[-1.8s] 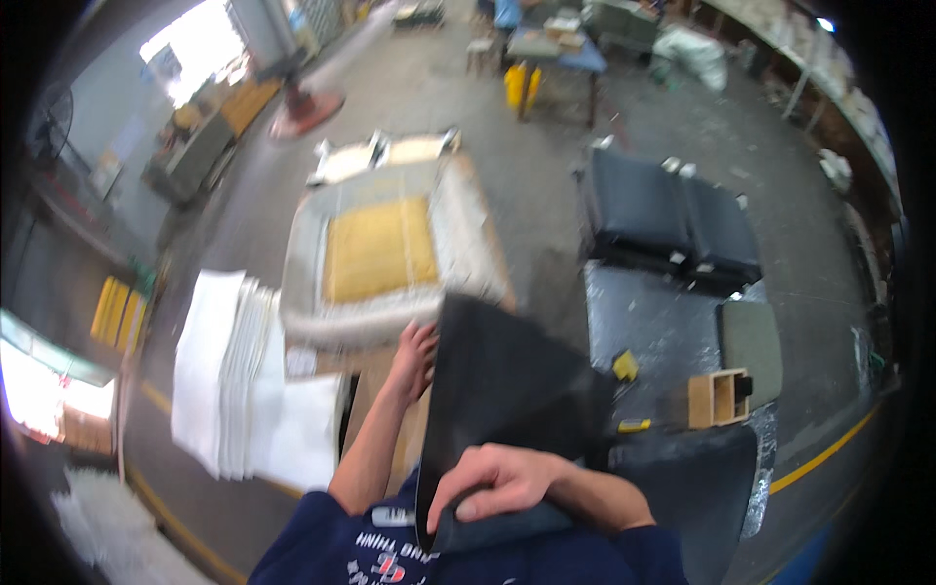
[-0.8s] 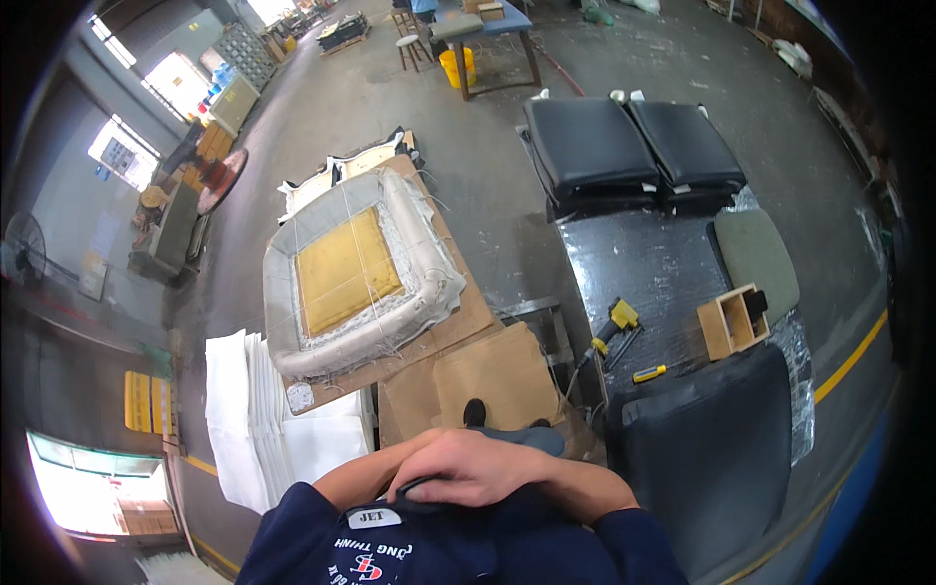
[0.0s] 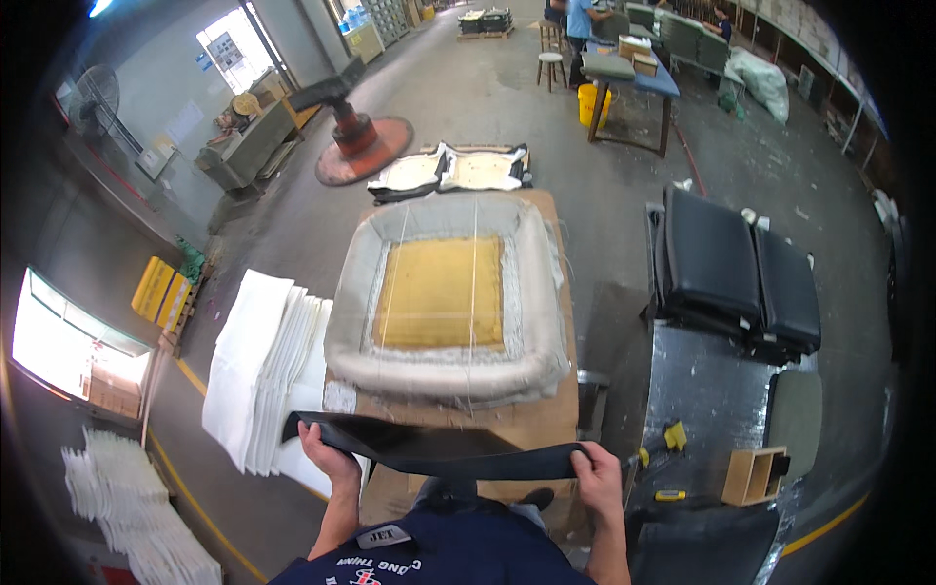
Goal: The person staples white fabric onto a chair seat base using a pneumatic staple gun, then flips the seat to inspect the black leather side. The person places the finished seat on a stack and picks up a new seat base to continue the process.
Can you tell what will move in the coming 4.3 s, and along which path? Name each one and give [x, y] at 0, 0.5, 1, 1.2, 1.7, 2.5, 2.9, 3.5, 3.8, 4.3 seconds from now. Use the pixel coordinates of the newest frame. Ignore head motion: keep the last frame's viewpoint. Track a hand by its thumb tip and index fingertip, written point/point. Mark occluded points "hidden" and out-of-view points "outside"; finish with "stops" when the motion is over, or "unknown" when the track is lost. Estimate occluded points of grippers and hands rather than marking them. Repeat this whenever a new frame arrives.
black leather sheet: [446, 450] [439, 312] [439, 310] [436, 309] [350, 140] [426, 289] [430, 300] stops
left hand: [313, 426]/[311, 412] [338, 245]/[340, 247] [334, 372]/[326, 372] [332, 376]/[325, 383] [250, 122]/[261, 110] [315, 320]/[316, 332] [321, 346]/[327, 350] [332, 315]/[333, 328] stops
right hand: [576, 449]/[571, 442] [578, 231]/[594, 217] [601, 392]/[605, 397] [604, 391]/[602, 397] [561, 81]/[555, 89] [580, 320]/[576, 324] [583, 357]/[583, 359] [577, 321]/[584, 323] [578, 329]/[580, 335] [584, 329]/[581, 334]

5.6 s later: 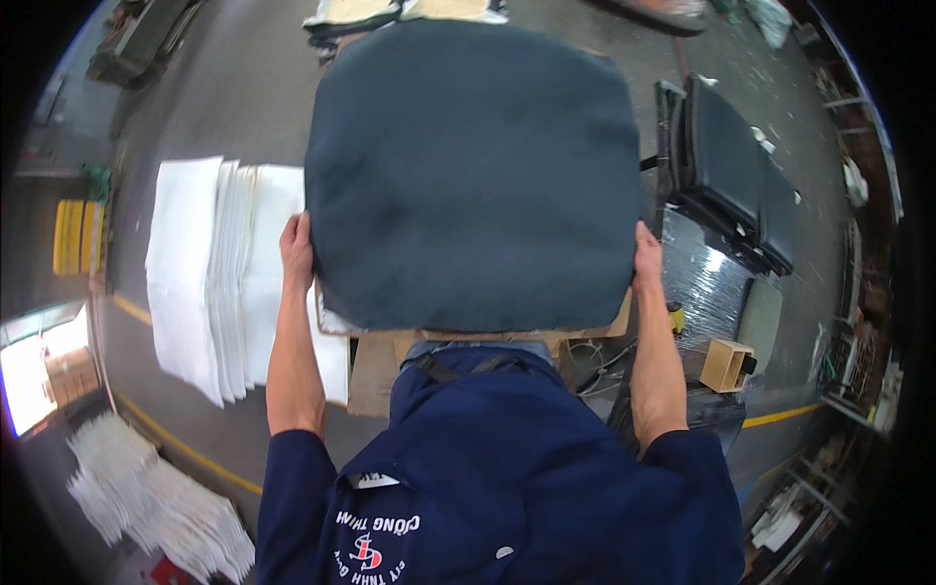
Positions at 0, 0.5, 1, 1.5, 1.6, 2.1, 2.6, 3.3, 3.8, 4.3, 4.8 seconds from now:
left hand: [306, 211]/[318, 217] [309, 209]/[315, 223] [311, 211]/[319, 219] [309, 212]/[318, 221] [309, 212]/[318, 221] [307, 211]/[316, 220] [303, 213]/[306, 210] [358, 230]/[330, 198] [359, 232]/[332, 201] [332, 298]/[305, 281] [386, 430]/[376, 423]

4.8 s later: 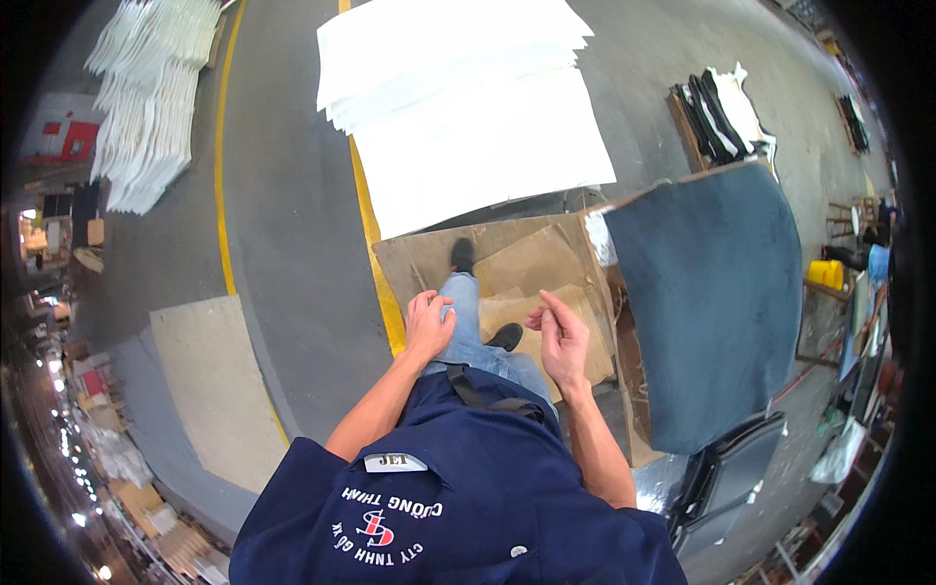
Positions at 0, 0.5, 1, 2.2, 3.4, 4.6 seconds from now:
white padding sheet: [483, 146] [483, 146] [483, 146] [433, 173] [420, 165] [197, 230]
left hand: [449, 316]/[448, 302] [413, 305]/[412, 298] [416, 294]/[417, 289] [409, 277]/[412, 271] [414, 282]/[417, 275] [312, 189]/[342, 177]
right hand: [546, 313]/[540, 293] [494, 268]/[493, 265] [487, 229]/[483, 227] [469, 202]/[468, 203] [466, 197]/[463, 200] [479, 175]/[452, 141]

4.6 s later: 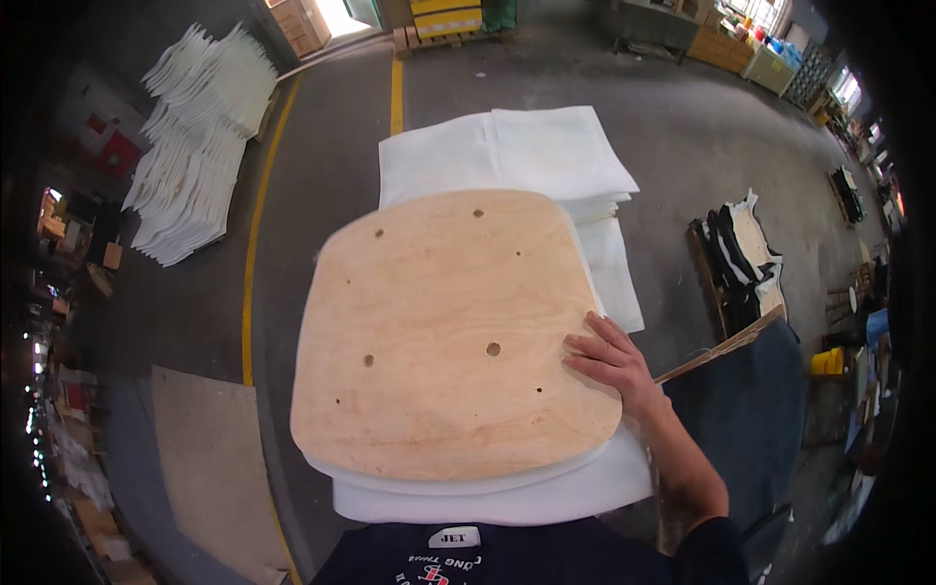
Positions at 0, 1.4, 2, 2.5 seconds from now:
white padding sheet: [490, 497] [640, 463] [653, 486] [654, 488]
plywood seat base with foam: [453, 339] [783, 399] [737, 431] [737, 431]
left hand: [394, 344]/[420, 334] [776, 197]/[780, 233] [764, 337]/[763, 338] [760, 347]/[760, 332]
right hand: [582, 381]/[567, 355] [800, 487]/[795, 463] [738, 517]/[742, 511] [735, 514]/[739, 509]

